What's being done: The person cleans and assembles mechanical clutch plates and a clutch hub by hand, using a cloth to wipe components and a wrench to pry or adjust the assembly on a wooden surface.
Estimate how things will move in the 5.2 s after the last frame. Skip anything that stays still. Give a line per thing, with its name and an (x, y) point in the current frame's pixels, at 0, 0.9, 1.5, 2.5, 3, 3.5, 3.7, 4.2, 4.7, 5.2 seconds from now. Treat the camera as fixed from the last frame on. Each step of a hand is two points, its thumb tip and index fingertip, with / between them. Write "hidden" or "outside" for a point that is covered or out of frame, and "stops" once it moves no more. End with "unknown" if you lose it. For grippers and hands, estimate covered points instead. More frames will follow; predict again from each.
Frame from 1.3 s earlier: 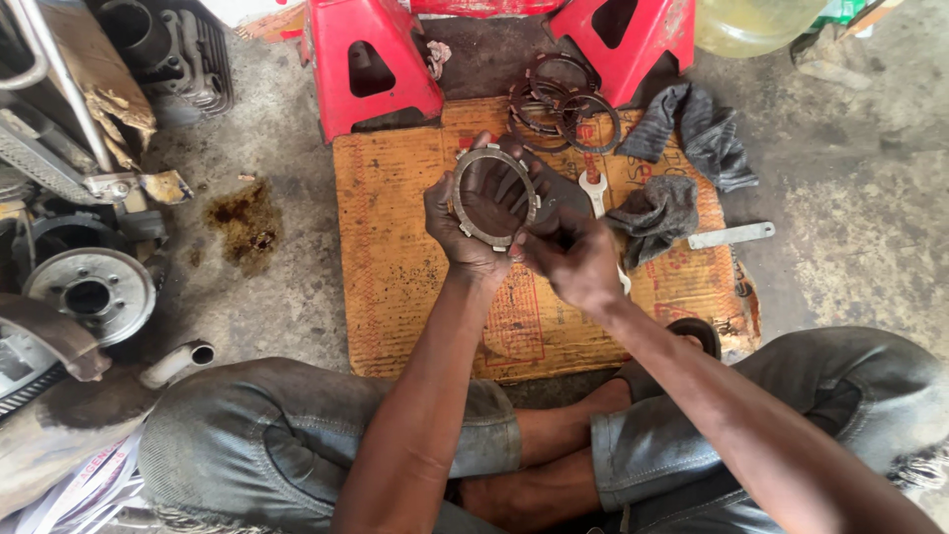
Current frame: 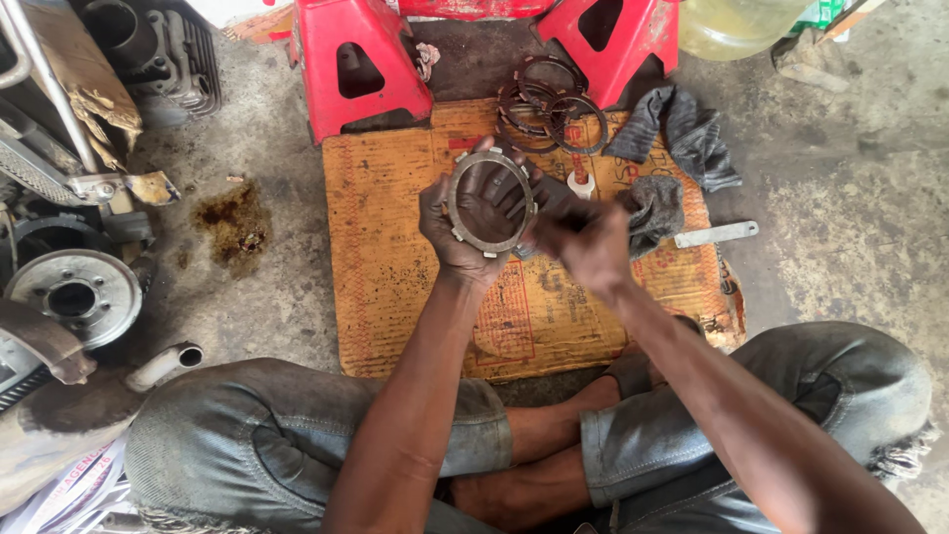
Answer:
toothed clutch plate ring: (491, 202) (492, 198) (495, 206) (519, 227) (530, 236) (528, 235) (532, 230) (547, 239) (534, 232) (534, 231)
small reddish sandpaper piece: (532, 236) (567, 185) (518, 248) (497, 264) (526, 201) (529, 200) (537, 200) (549, 194) (532, 198) (531, 200)
left hand: (435, 178)/(490, 140) (430, 174)/(493, 137) (452, 167)/(505, 150) (486, 174)/(552, 171) (502, 185)/(551, 187) (498, 189)/(550, 200) (489, 184)/(563, 203) (520, 188)/(566, 192) (500, 186)/(556, 178) (499, 188)/(562, 177)
right hand: (537, 222)/(535, 226) (571, 186)/(576, 175) (520, 254)/(513, 232) (494, 257)/(499, 245) (536, 195)/(534, 196) (541, 188)/(537, 193) (542, 192)/(544, 185) (553, 181)/(556, 178) (546, 191)/(545, 192) (549, 193)/(546, 193)

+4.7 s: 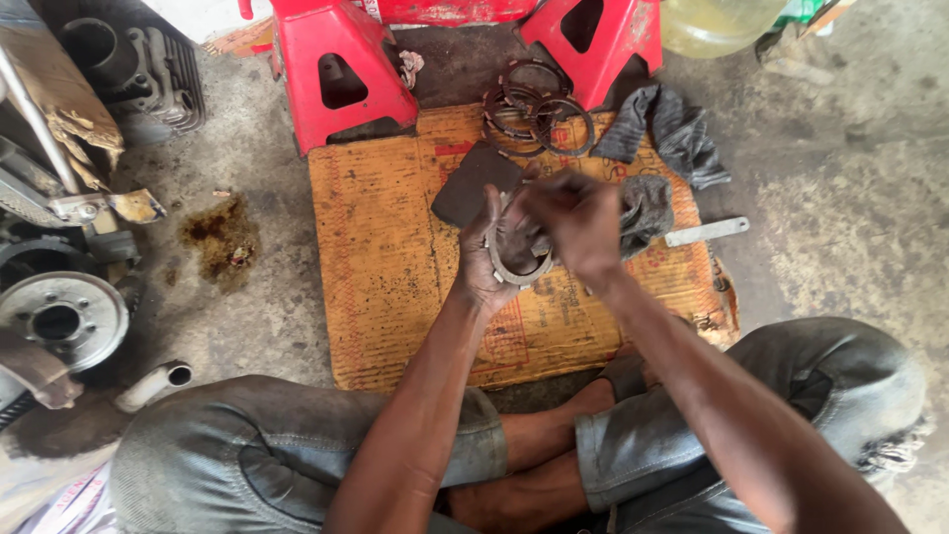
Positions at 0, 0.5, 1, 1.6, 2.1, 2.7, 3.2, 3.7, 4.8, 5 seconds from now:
small reddish sandpaper piece: (517, 203) (516, 206) (523, 207) (515, 213) (518, 211) (499, 257) (504, 275) stops
right hand: (531, 196)/(530, 197) (534, 197)/(531, 198) (534, 192)/(535, 193) (523, 200)/(528, 202) (526, 200)/(531, 206) (500, 243)/(511, 245) (499, 263)/(506, 255) (501, 272)/(503, 261) (496, 274)/(498, 259) (493, 269)/(495, 258)

